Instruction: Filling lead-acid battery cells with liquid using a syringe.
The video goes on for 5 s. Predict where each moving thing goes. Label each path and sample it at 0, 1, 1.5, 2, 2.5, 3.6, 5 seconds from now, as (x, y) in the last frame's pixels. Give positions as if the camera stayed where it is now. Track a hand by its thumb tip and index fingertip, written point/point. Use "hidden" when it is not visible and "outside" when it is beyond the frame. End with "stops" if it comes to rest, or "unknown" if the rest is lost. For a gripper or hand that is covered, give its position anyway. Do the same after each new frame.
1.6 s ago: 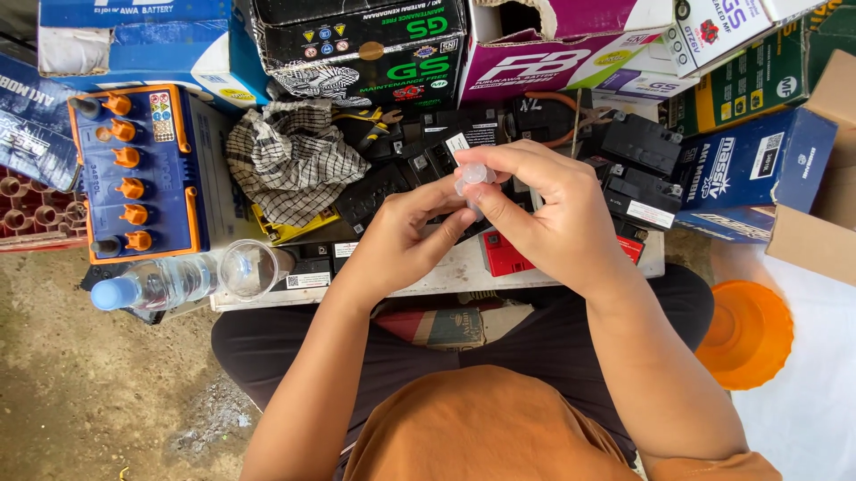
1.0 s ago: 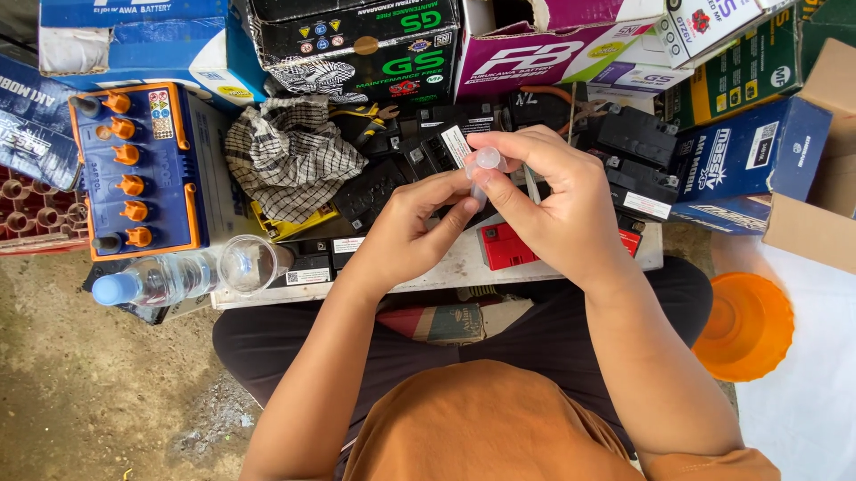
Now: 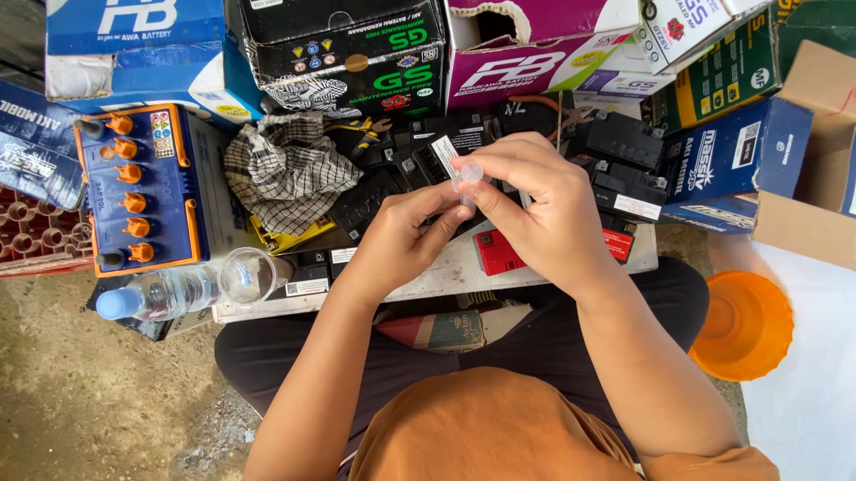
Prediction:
clear plastic syringe with needle: (467, 184) (470, 184) (472, 185) (474, 196) (479, 210) (478, 207) (489, 196)
right hand: (467, 191)/(459, 164) (467, 184)/(465, 163) (469, 191)/(468, 165) (470, 203)/(470, 178) (479, 213)/(476, 190) (475, 209)/(473, 189) (493, 192)/(498, 175)

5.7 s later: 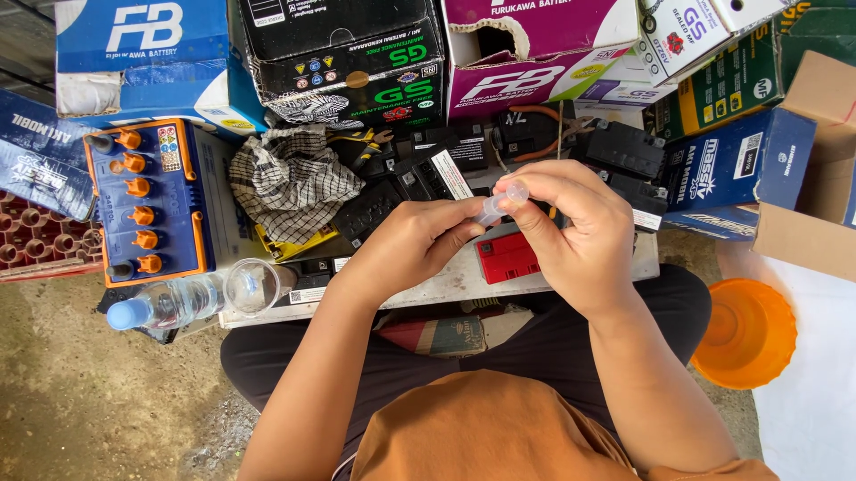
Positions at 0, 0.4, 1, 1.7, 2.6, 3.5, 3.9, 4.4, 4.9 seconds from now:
clear plastic syringe with needle: (496, 207) (496, 207) (488, 206) (512, 284) (684, 358) (739, 395) (745, 389) (753, 383) (739, 382)
left hand: (477, 234)/(492, 205) (476, 235)/(491, 205) (470, 234)/(486, 207) (484, 273)/(514, 211) (664, 331)/(668, 341) (730, 337)/(709, 369) (734, 346)/(715, 368) (737, 350)/(725, 376) (729, 356)/(712, 371)
right hand: (502, 200)/(507, 186) (503, 203)/(507, 190) (491, 204)/(495, 186) (490, 272)/(509, 243) (670, 356)/(691, 364) (721, 388)/(739, 386) (713, 394)/(749, 388) (710, 388)/(738, 382) (676, 379)/(688, 380)

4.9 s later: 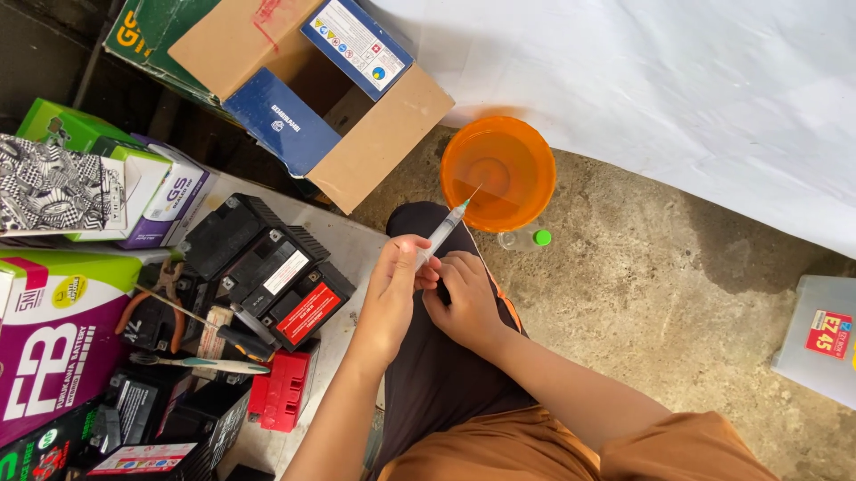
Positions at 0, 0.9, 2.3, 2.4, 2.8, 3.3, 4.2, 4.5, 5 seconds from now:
clear plastic syringe with needle: (441, 234) (462, 246) (456, 239) (458, 242) (366, 303) outside outside outside outside
left hand: (404, 243)/(429, 247) (447, 278)/(459, 242) (452, 267)/(453, 242) (453, 276)/(455, 248) (393, 359)/(384, 326) outside outside outside outside
right hand: (426, 282)/(429, 274) (431, 274)/(448, 266) (430, 270)/(443, 265) (425, 276)/(444, 264) (435, 297)/(445, 287) (260, 457)/(224, 466) outside outside outside

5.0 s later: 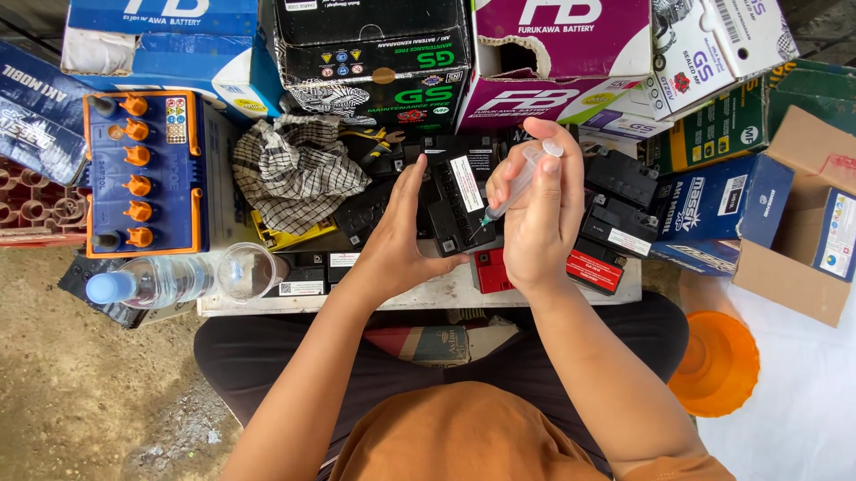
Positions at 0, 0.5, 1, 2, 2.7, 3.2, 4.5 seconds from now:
clear plastic syringe with needle: (519, 183) (512, 181) (478, 193) (471, 202) (473, 203) (479, 200) (480, 198)
left hand: (466, 262)/(422, 154) (465, 262)/(420, 155) (465, 264)/(422, 157) (463, 245)/(436, 152) (462, 229)/(472, 203) (465, 225)/(470, 211) (470, 226)/(473, 208)
right hand: (550, 159)/(531, 120) (539, 159)/(518, 121) (493, 181)/(460, 153) (476, 194)/(446, 185) (478, 200)/(461, 184) (482, 191)/(466, 176) (484, 184)/(475, 173)

